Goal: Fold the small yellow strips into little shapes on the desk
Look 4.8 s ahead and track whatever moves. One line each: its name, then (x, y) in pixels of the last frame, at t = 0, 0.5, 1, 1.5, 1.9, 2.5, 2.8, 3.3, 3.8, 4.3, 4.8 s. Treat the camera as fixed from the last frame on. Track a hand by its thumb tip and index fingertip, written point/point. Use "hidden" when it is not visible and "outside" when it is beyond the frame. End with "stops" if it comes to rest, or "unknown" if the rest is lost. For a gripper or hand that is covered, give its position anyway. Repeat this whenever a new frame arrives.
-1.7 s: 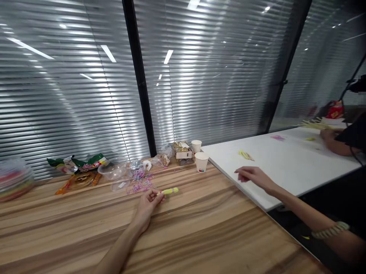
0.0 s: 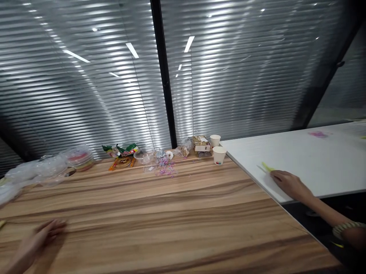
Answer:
yellow strip bundle: (267, 169) (206, 182) (198, 183) (199, 181) (197, 184) (196, 179) (200, 175) (197, 184) (198, 182) (203, 179) (198, 183)
small pink tie: hidden hidden hidden hidden hidden hidden hidden (191, 189) (194, 188) (199, 191) (192, 185)
right hand: (274, 176)/(271, 177) (217, 189)/(211, 193) (206, 180)/(201, 178) (206, 177)/(204, 179) (200, 182)/(198, 184) (200, 184)/(195, 183) (201, 179)/(199, 181) (194, 188)/(193, 189) (195, 186)/(195, 188) (201, 181)/(201, 184) (196, 184)/(194, 184)

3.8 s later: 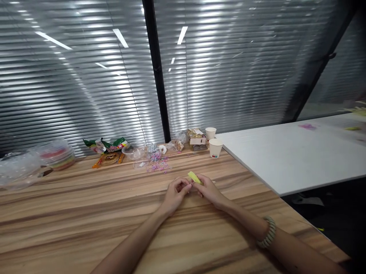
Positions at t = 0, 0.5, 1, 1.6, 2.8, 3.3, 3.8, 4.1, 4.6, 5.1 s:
yellow strip bundle: (194, 178) (199, 174) (194, 178) (186, 183) (188, 180) (189, 181) (196, 174) (195, 173) (175, 177) (175, 180)
small pink tie: hidden hidden hidden hidden hidden hidden hidden (160, 173) (164, 183) (164, 187)
left hand: (192, 185)/(191, 188) (195, 193)/(199, 192) (187, 181)/(187, 174) (192, 187)/(191, 180) (182, 174)/(187, 176) (184, 174)/(185, 177) (166, 173)/(166, 173) (165, 172)/(164, 175) (166, 185)/(167, 188) (163, 183)/(166, 177)
right hand: (191, 182)/(191, 184) (197, 177)/(197, 179) (191, 180)/(190, 179) (192, 186)/(186, 187) (193, 183)/(190, 184) (194, 182)/(193, 186) (195, 177)/(193, 181) (191, 176)/(192, 179) (175, 180)/(174, 176) (175, 184)/(173, 184)

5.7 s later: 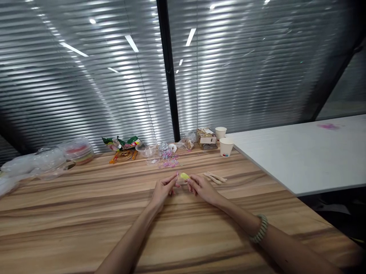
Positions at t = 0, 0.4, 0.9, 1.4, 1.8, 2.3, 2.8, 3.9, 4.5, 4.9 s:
yellow strip bundle: (185, 177) (182, 181) (181, 182) (185, 176) (180, 184) (182, 184) (184, 184) (70, 180) (11, 200) (11, 200)
small pink tie: (178, 179) (178, 178) (183, 187) (188, 181) (179, 182) (179, 181) (180, 181) hidden hidden hidden
left hand: (179, 178)/(179, 173) (180, 182)/(178, 173) (183, 185)/(183, 181) (185, 185)/(187, 191) (178, 180)/(180, 181) (178, 179)/(181, 179) (181, 181)/(184, 182) (101, 174)/(103, 172) (165, 168)/(165, 163) (164, 164)/(165, 163)
right hand: (187, 179)/(191, 189) (185, 183)/(189, 194) (186, 184)/(186, 191) (188, 177)/(188, 185) (189, 184)/(183, 184) (190, 184)/(183, 183) (189, 186)/(186, 187) (197, 172)/(196, 165) (214, 176)/(211, 174) (214, 174)/(209, 173)

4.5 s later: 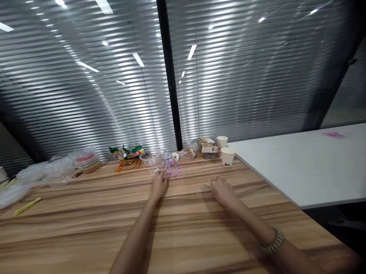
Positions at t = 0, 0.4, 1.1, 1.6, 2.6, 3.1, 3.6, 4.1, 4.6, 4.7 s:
beige strip bundle: (210, 185) (211, 183) (187, 189) (187, 199) (187, 190) (186, 195) stops
small pink tie: hidden (167, 173) (177, 189) (183, 193) (179, 192) (179, 192) (180, 194) stops
left hand: (168, 177)/(168, 172) (167, 173)/(169, 172) (180, 191)/(179, 186) (184, 192)/(187, 191) (181, 192)/(181, 190) (182, 192)/(184, 194) stops
right hand: (216, 186)/(214, 184) (216, 184)/(212, 183) (192, 191)/(188, 189) (186, 194)/(186, 204) (191, 187)/(189, 189) (188, 193)/(184, 194) (187, 195)/(184, 200) (186, 201)/(182, 203) stops

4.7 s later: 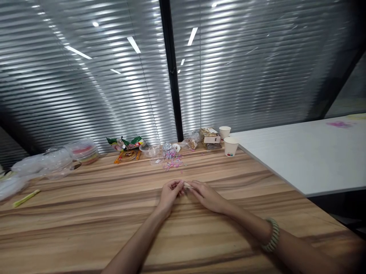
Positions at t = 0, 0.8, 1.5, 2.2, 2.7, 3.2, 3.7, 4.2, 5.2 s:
left hand: (184, 181)/(186, 186) (187, 184)/(185, 181) (185, 182)/(184, 179) (184, 182)/(183, 179) (183, 181)/(184, 178) (183, 182)/(183, 178) (184, 182)/(184, 179) stops

